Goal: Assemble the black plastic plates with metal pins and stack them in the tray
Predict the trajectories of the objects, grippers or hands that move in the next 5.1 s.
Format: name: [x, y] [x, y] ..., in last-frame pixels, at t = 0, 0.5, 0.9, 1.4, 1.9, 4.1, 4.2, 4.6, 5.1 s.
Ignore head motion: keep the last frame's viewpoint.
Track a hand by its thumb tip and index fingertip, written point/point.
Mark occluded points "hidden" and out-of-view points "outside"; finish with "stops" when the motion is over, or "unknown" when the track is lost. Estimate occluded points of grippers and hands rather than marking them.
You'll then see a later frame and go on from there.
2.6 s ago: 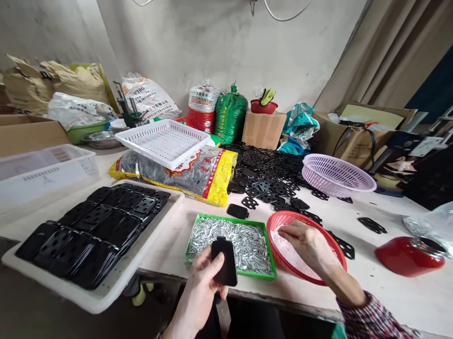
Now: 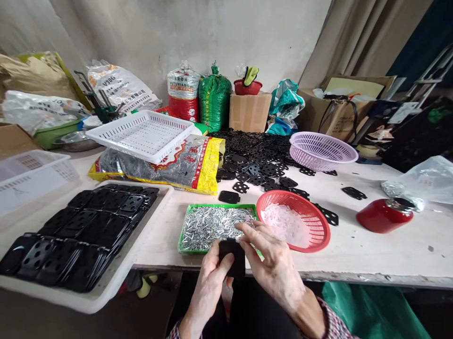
solid black plastic plate: [232, 258] [230, 250] [224, 260] [218, 262] [197, 253] [252, 170] stops
left hand: [233, 251]/[232, 241] [220, 245]/[219, 237] [212, 252]/[223, 254] [209, 253]/[217, 235] [182, 247]/[191, 229] [255, 162]/[254, 165] [255, 161]/[254, 164] [259, 159]/[260, 162] unknown
right hand: [246, 239]/[232, 225] [239, 239]/[232, 229] [234, 246]/[224, 231] [233, 233]/[226, 227] [225, 213]/[222, 220] [263, 161]/[266, 162] unknown

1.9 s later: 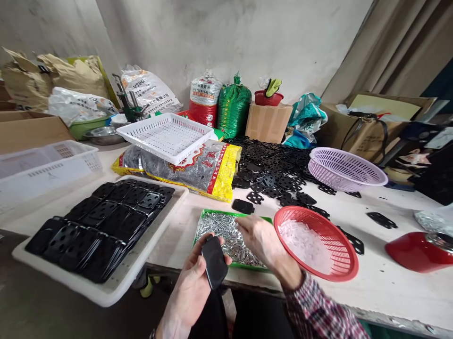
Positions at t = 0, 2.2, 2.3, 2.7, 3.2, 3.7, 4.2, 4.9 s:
solid black plastic plate: [214, 262] [269, 181] [269, 182] [274, 180] [273, 180] [271, 180] [246, 214] [254, 235]
bunch of black perforated plates: hidden [277, 188] [277, 188] [278, 188] [279, 188] [274, 203] [254, 238] [252, 247]
second bunch of black perforated plates: hidden hidden hidden hidden hidden hidden [307, 199] [298, 197]
left hand: [201, 253]/[208, 235] [272, 173]/[270, 175] [273, 172]/[271, 175] [277, 171]/[276, 173] unknown
right hand: [240, 223]/[236, 229] [280, 173]/[283, 174] unknown

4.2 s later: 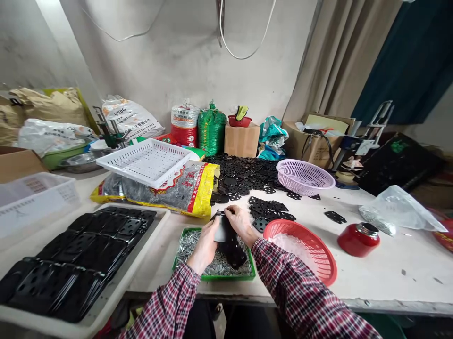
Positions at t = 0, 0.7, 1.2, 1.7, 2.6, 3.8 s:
solid black plastic plate: [221, 229] [226, 247] [239, 209] [242, 205] [247, 198] [215, 247]
bunch of black perforated plates: [234, 250] [233, 262] stops
second bunch of black perforated plates: [268, 209] [261, 208] [278, 209] [264, 200] [252, 199] [227, 243]
left hand: [223, 215]/[225, 215] [230, 235]/[228, 238] [240, 201]/[240, 201] unknown
right hand: [224, 209]/[224, 210] [259, 211]/[256, 208] [296, 232]/[291, 210] [269, 212]/[263, 197] [255, 204]/[244, 198] [240, 230]/[228, 228]

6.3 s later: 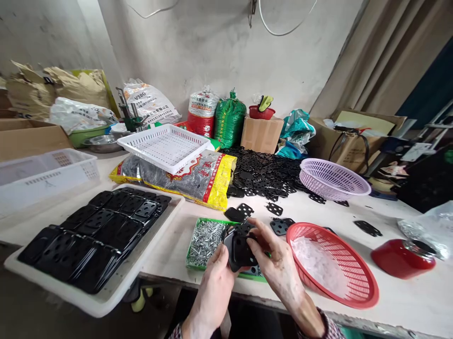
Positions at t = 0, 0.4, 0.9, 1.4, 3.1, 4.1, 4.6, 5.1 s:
solid black plastic plate: [228, 251] [234, 254] [230, 252] hidden hidden [238, 252] [197, 239] [196, 245]
perforated black plastic plate: [243, 250] [245, 251] [241, 250] [249, 240] [242, 237] [242, 248] hidden hidden
right hand: [251, 238]/[247, 220] [249, 237]/[246, 220] [242, 242]/[242, 224] [256, 237]/[253, 229] [247, 235]/[246, 222] [243, 243]/[242, 244] [227, 248]/[222, 254] [218, 248]/[215, 256]

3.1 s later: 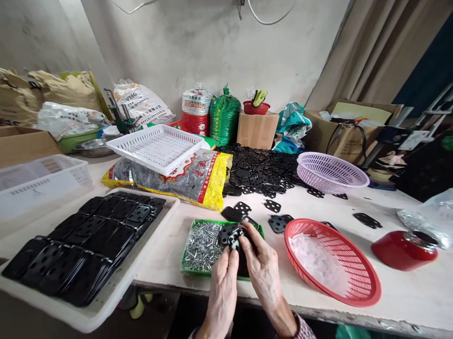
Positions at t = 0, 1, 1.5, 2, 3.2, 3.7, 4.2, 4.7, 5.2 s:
solid black plastic plate: hidden [233, 255] [190, 244] [189, 250] [223, 261] [225, 262] stops
perforated black plastic plate: [237, 239] [237, 251] hidden hidden hidden hidden hidden hidden hidden
right hand: [243, 237]/[242, 223] [238, 246]/[238, 247] [223, 251]/[218, 257] [215, 251]/[212, 259] [232, 238]/[232, 243] [236, 239]/[233, 242] [235, 240]/[232, 246] [239, 243]/[232, 230] [245, 245]/[232, 226]

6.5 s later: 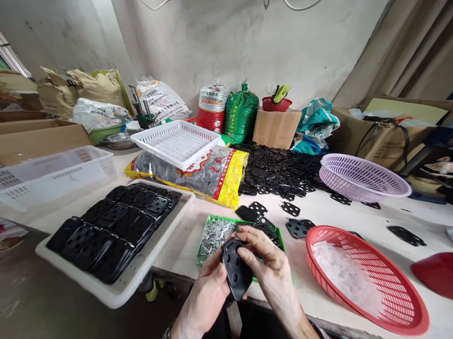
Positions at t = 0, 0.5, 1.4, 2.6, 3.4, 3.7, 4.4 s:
solid black plastic plate: [219, 254] [200, 253] [225, 249] [236, 251] [228, 264] hidden hidden
perforated black plastic plate: [237, 269] [202, 252] hidden hidden [231, 264] [190, 274] [109, 248]
left hand: [222, 258]/[232, 240] [199, 247]/[194, 229] [235, 255]/[221, 229] [237, 252]/[227, 228] [237, 262]/[232, 234] [179, 265]/[199, 252] [52, 290]/[77, 273]
right hand: [240, 247]/[234, 237] [229, 258]/[220, 263] [242, 235]/[239, 239] [247, 241]/[247, 243] [232, 248]/[226, 241] [192, 249]/[180, 254] [116, 232]/[114, 229]

